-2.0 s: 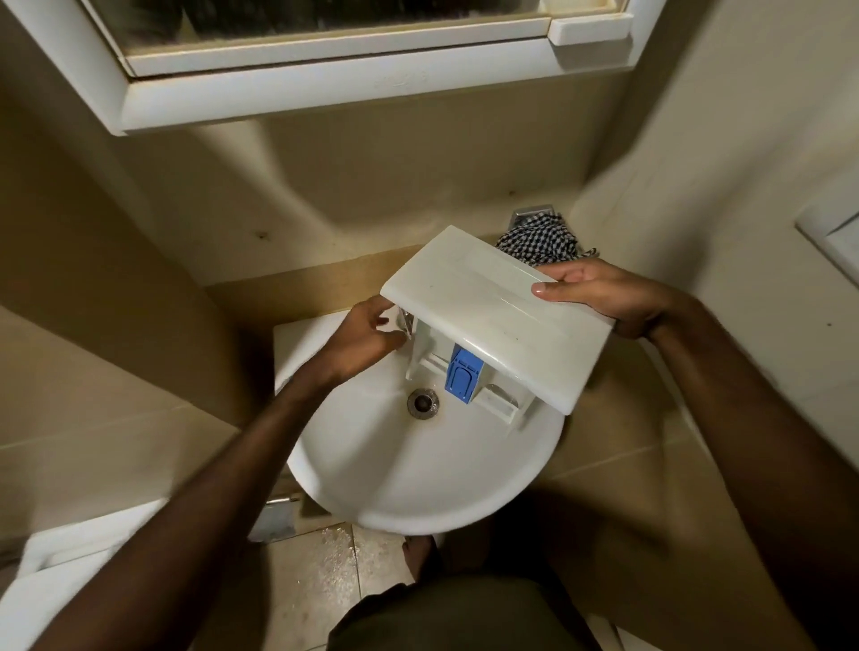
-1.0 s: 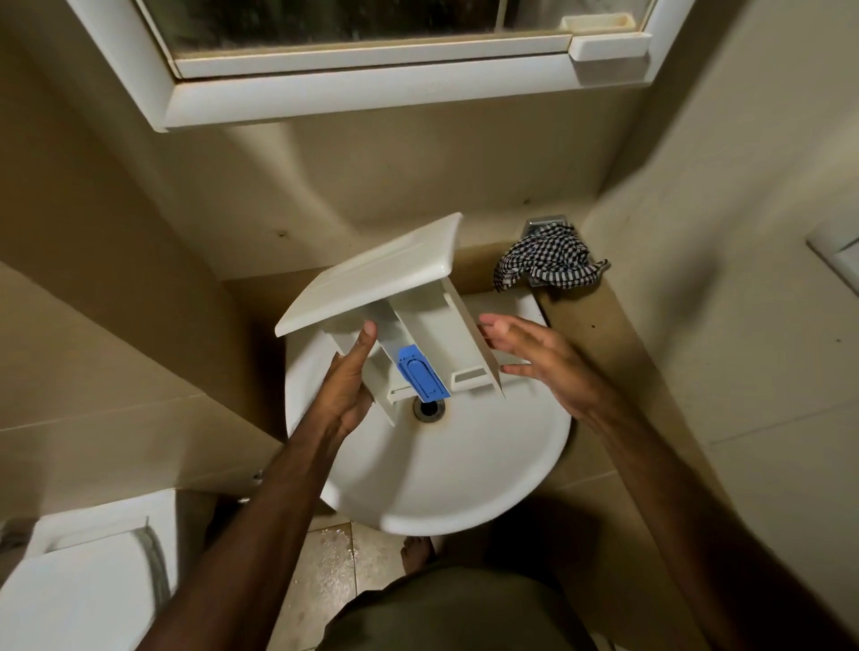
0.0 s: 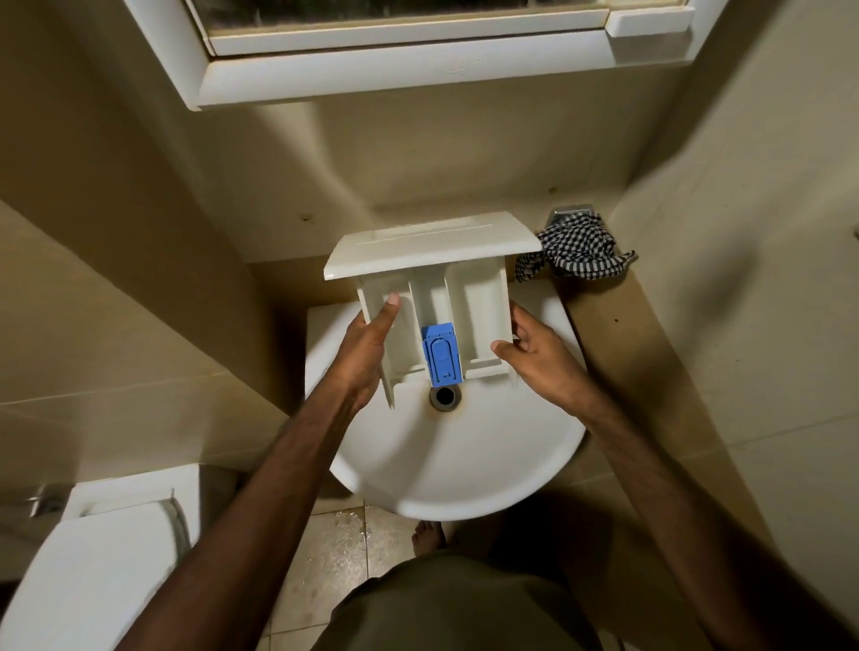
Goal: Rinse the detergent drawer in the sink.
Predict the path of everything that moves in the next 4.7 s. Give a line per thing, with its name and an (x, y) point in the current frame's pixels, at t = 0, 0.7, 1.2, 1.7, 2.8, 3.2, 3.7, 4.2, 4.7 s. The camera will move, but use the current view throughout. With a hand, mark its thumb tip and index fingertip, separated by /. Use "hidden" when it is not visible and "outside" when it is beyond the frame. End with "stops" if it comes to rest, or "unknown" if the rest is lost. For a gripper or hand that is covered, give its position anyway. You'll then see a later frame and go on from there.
white detergent drawer with blue insert: (434, 307) (433, 316) (432, 309) (460, 312) (453, 312) (455, 322) (466, 303) (492, 289) (488, 298)
left hand: (397, 296)/(405, 296) (395, 313)/(398, 310) (398, 319)/(403, 309) (406, 307)/(411, 302) (392, 345)/(402, 334) (402, 331)/(418, 333) (404, 330)/(407, 324) (406, 343)/(399, 341) (410, 324)/(405, 330)
right hand: (495, 346)/(490, 305) (506, 349)/(511, 334) (501, 344)/(503, 333) (503, 342)/(508, 358) (518, 349)/(515, 359) (517, 355)/(517, 362) (528, 345)/(525, 354) (525, 344)/(518, 351) (520, 353)/(532, 382)

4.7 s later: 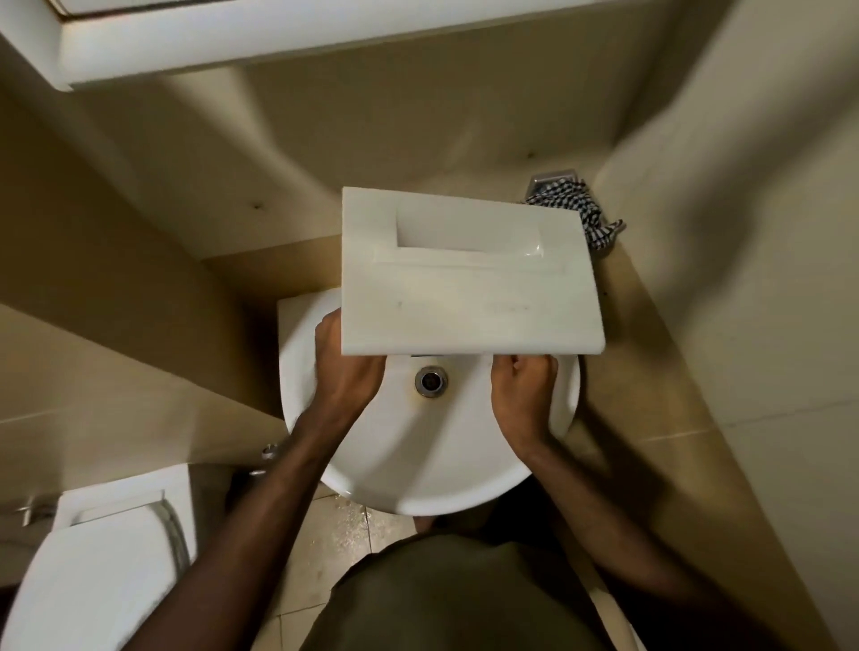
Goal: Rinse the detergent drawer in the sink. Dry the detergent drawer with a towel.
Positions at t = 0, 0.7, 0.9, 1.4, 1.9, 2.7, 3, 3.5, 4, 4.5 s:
white detergent drawer with blue insert: (463, 285) (426, 297) (400, 294) (424, 296) (428, 324) (390, 347) (394, 349) (389, 344) (405, 346) (394, 357)
black-and-white checkered towel: (580, 208) (580, 208) (580, 208) (580, 208) (580, 208) (580, 208) (547, 210) (557, 202) (420, 312) (404, 330)
left hand: (379, 319)/(375, 325) (366, 295)/(373, 312) (361, 295)/(366, 304) (381, 296)/(381, 303) (387, 316)/(384, 293) (354, 325)/(362, 326) (356, 335)/(369, 328) (346, 324)/(365, 320) (363, 319)/(392, 322) (348, 322)/(369, 325)
right hand: (502, 340)/(515, 372) (474, 319)/(474, 313) (476, 316)/(476, 318) (493, 321)/(497, 335) (483, 339)/(497, 359) (564, 249)/(569, 254) (531, 210)/(602, 210) (585, 199)/(620, 185) (451, 339)/(433, 294) (448, 341)/(449, 316)

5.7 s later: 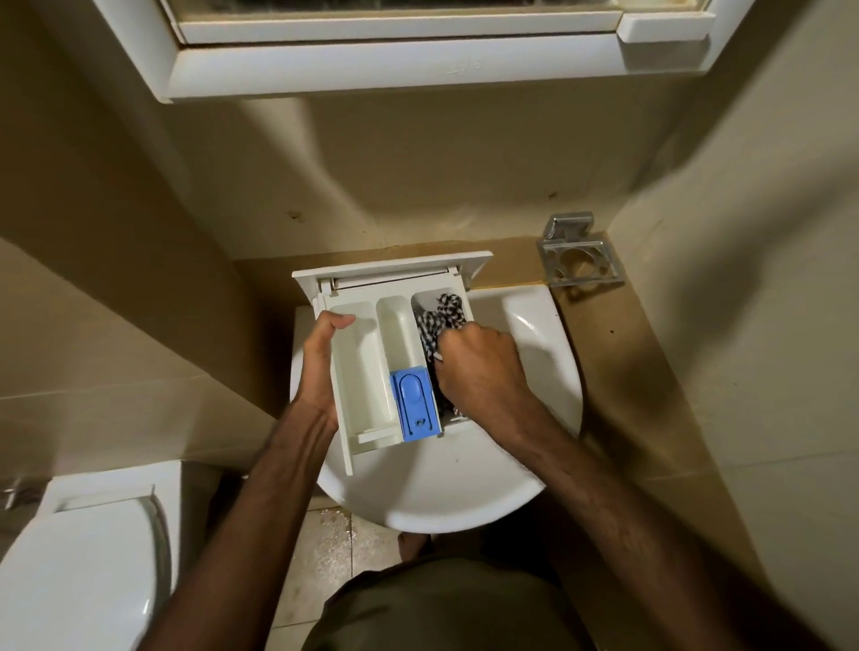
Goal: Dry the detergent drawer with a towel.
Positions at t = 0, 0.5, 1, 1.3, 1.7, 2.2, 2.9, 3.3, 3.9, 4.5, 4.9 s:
white detergent drawer with blue insert: (403, 354) (404, 356) (402, 361) (404, 359) (401, 352) (402, 356) (413, 370) (409, 353) (416, 357) (417, 350) (419, 351)
black-and-white checkered towel: (440, 333) (438, 338) (441, 357) (443, 361) (442, 380) (444, 384) (458, 429) (440, 351) (462, 376) (477, 329) (443, 318)
left hand: (354, 321)/(375, 325) (356, 319)/(381, 327) (354, 323)/(377, 327) (356, 327)/(379, 328) (353, 321)/(375, 328) (357, 318)/(378, 326) (368, 326)/(387, 333) (362, 319)/(387, 326) (364, 318)/(388, 327) (371, 307)/(384, 312) (375, 306)/(394, 320)
right hand: (449, 362)/(445, 364) (447, 357)/(446, 355) (441, 376)/(454, 380) (445, 375)/(437, 318) (452, 384)/(442, 360) (447, 365)/(443, 352) (460, 414)/(461, 412) (459, 351)/(456, 315) (465, 386)/(468, 341) (524, 321)/(519, 290) (478, 345)/(477, 305)

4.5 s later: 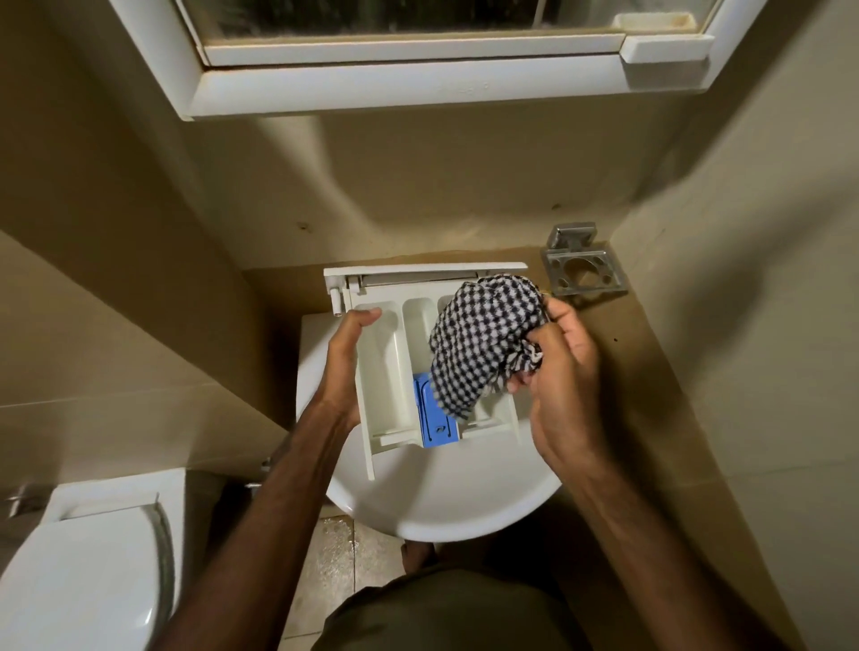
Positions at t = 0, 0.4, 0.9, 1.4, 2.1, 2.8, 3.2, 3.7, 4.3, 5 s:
white detergent drawer with blue insert: (425, 358) (427, 359) (420, 360) (422, 365) (435, 379) (438, 375) (435, 369) (442, 374) (445, 377) (459, 361)
black-and-white checkered towel: (485, 338) (452, 327) (452, 317) (425, 337) (436, 359) (428, 359) (436, 343) (440, 357) (445, 364) (401, 345)
left hand: (379, 316)/(393, 321) (384, 315)/(402, 329) (376, 315)/(390, 326) (380, 318)/(396, 325) (394, 329)/(417, 337) (399, 332)/(424, 342) (394, 332)/(415, 342) (400, 334)/(419, 346) (403, 316)/(425, 323) (386, 300)/(436, 317)
right hand: (531, 330)/(527, 300) (486, 354)/(485, 315) (496, 342)/(506, 305) (435, 367)/(445, 350) (435, 392)/(431, 350) (435, 337)/(443, 315) (448, 369)/(431, 328) (454, 381)/(445, 381) (458, 379)/(463, 392) (406, 379)/(408, 339)

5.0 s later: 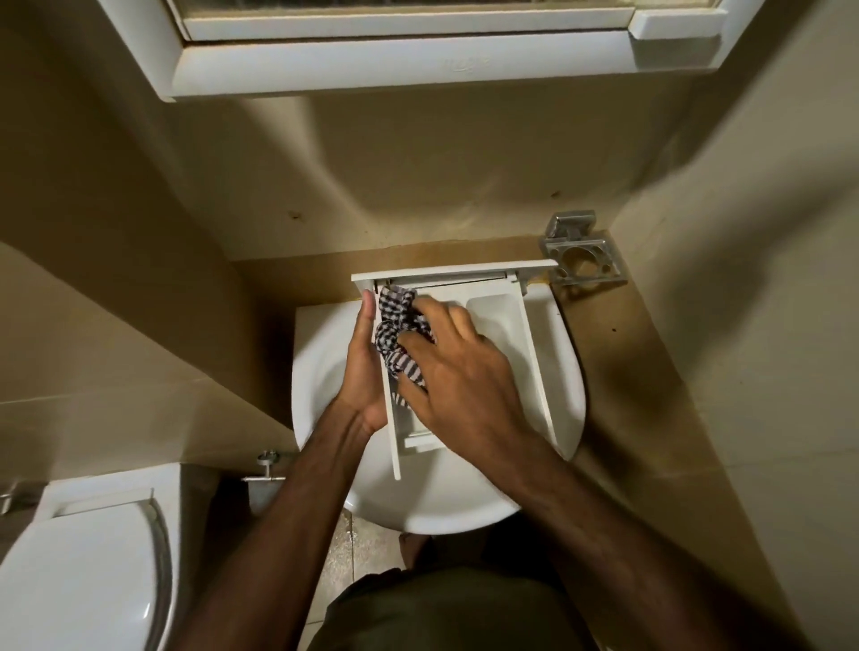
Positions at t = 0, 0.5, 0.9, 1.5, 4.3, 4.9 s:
black-and-white checkered towel: (399, 338) (401, 334) (397, 396) (400, 354) (493, 390) (440, 398)
right hand: (404, 373)/(405, 332) (412, 355)/(405, 341) (404, 385)/(398, 371) (415, 340)/(406, 325) (494, 394)/(502, 364) (441, 418)/(449, 379)

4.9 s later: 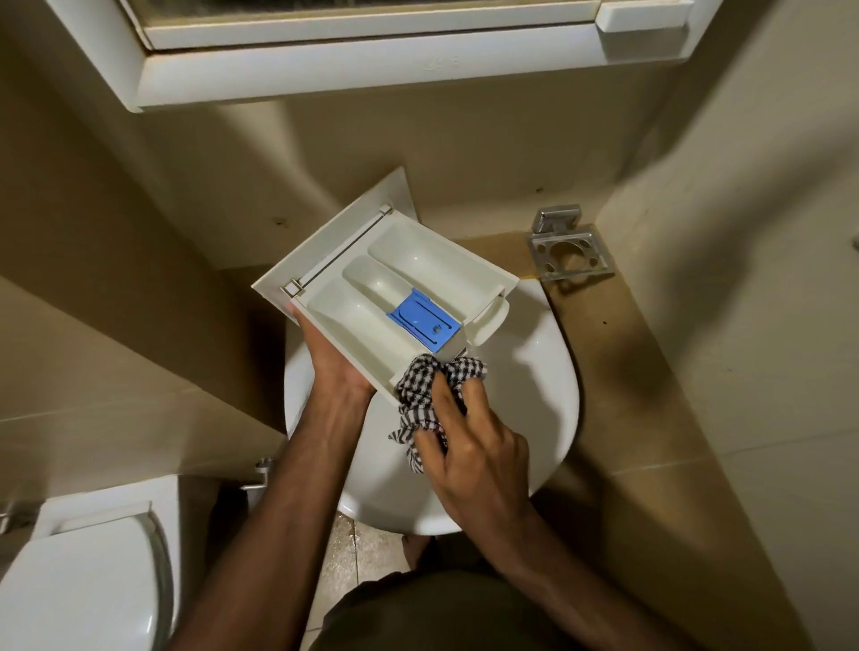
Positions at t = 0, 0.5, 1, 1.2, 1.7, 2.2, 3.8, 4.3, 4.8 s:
white detergent drawer with blue insert: hidden hidden (396, 322) (403, 333) (428, 361) (421, 370) (430, 376) (431, 369) (432, 363)
black-and-white checkered towel: (429, 399) (455, 419) (503, 406) (583, 369) (477, 264) (435, 313) (494, 323) (470, 332) (420, 299)
right hand: (431, 419)/(438, 379) (493, 406)/(494, 380) (539, 389)/(533, 381) (615, 355)/(604, 335) (483, 268)/(489, 231) (425, 263)/(423, 245) (477, 286)/(476, 266) (436, 275)/(436, 297) (406, 257)/(401, 231)

